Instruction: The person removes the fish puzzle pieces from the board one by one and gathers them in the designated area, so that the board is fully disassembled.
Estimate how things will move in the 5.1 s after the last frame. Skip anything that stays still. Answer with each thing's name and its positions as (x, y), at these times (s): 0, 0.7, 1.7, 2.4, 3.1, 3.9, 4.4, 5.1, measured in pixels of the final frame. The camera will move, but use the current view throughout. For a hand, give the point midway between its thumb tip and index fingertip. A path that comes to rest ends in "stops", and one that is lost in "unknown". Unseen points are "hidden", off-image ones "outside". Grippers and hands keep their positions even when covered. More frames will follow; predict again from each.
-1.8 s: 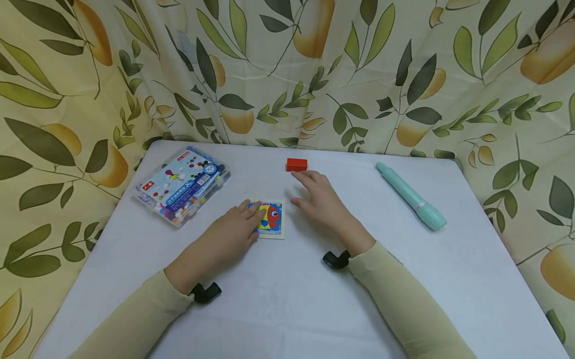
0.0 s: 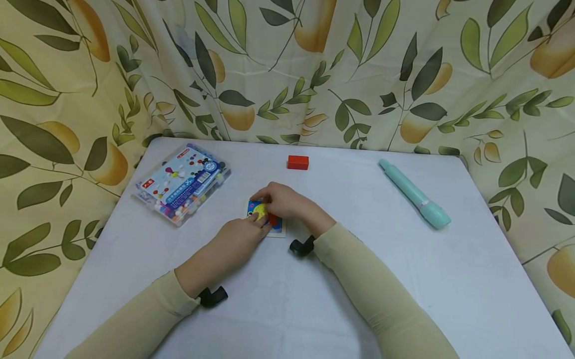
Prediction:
blue corner puzzle piece with yellow patch: (253, 204) (254, 205) (254, 204) (255, 202) (292, 187) (303, 191) stops
right hand: (270, 204) (270, 204) (268, 203) (266, 198) (304, 181) (314, 186) (316, 186) (285, 193)

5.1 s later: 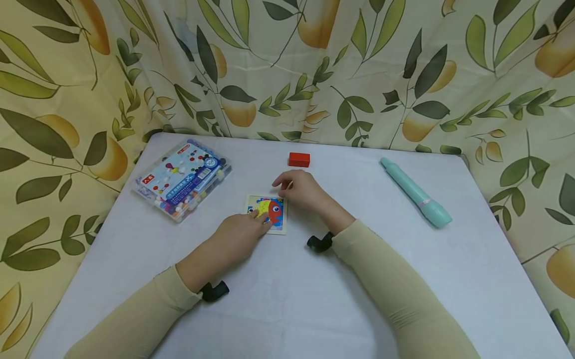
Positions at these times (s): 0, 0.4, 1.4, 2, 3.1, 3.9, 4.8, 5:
yellow, red and blue edge puzzle piece: (266, 201) (266, 201) (265, 202) (266, 201) (315, 190) (329, 192) hidden hidden
right hand: (286, 190) (272, 201) (274, 201) (275, 200) (329, 186) (341, 188) (325, 185) (310, 191)

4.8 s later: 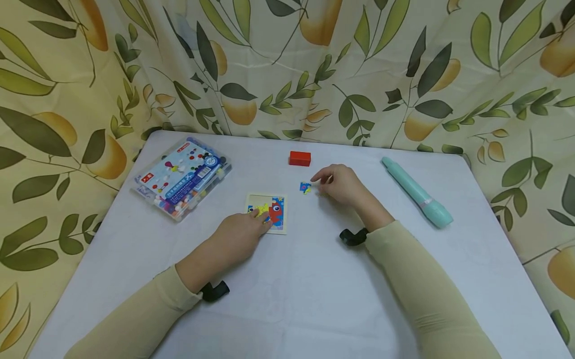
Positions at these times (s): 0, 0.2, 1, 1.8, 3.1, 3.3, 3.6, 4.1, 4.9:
blue and red corner puzzle piece: (279, 201) (279, 201) (279, 201) (279, 203) (278, 201) (285, 200) (309, 197) (345, 194) (357, 195)
left hand: (276, 229) (276, 229) (279, 230) (290, 235) stops
right hand: (326, 184) (310, 190) (284, 206) (287, 206) (288, 197) (296, 195) (322, 192) (357, 190) (367, 193)

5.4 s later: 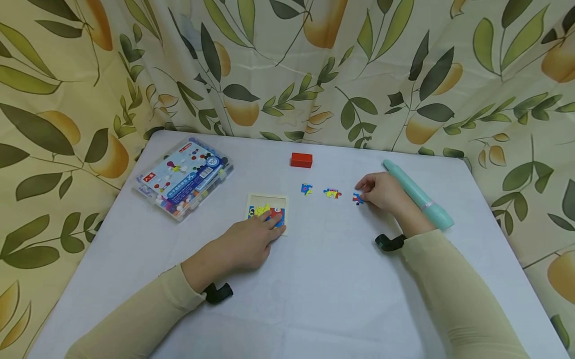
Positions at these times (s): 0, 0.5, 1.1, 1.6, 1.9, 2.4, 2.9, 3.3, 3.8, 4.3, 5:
yellow fish-tail puzzle piece with dark markings: (253, 210) (253, 210) (253, 210) (253, 210) (253, 210) (254, 212) (254, 212) (254, 213) (254, 213) (254, 213) (267, 203)
left hand: (290, 236) (292, 237) (286, 248) stops
right hand: (368, 193) (345, 190) (279, 203) (270, 206) (270, 208) (269, 208) (267, 206) (266, 209) (266, 208) (266, 208) (280, 199)

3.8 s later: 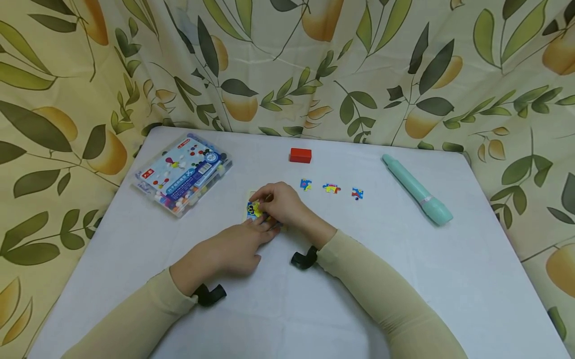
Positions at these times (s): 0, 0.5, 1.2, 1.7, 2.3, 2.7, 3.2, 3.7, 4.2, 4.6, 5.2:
yellow fish-tail puzzle piece with dark markings: (253, 208) (254, 209) (266, 199) (298, 198) (303, 203) (304, 203) hidden hidden hidden hidden hidden
right hand: (265, 204) (265, 204) (279, 195) (310, 194) (316, 201) (316, 200) (287, 199) (275, 203) stops

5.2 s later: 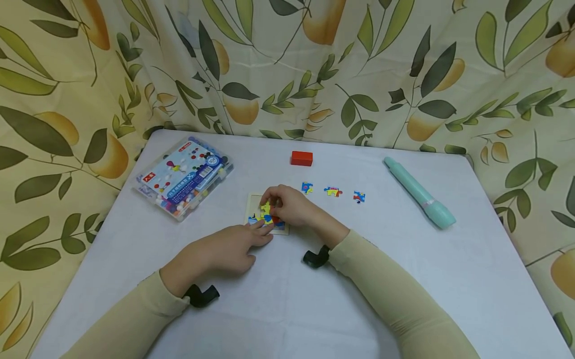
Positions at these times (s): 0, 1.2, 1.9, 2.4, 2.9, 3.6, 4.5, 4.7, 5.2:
yellow fish-body puzzle piece: (266, 210) (293, 203) (330, 209) (332, 211) (331, 210) hidden (332, 209) stops
right hand: (276, 209) (305, 197) (341, 205) (344, 206) (342, 205) (297, 207) (283, 214) stops

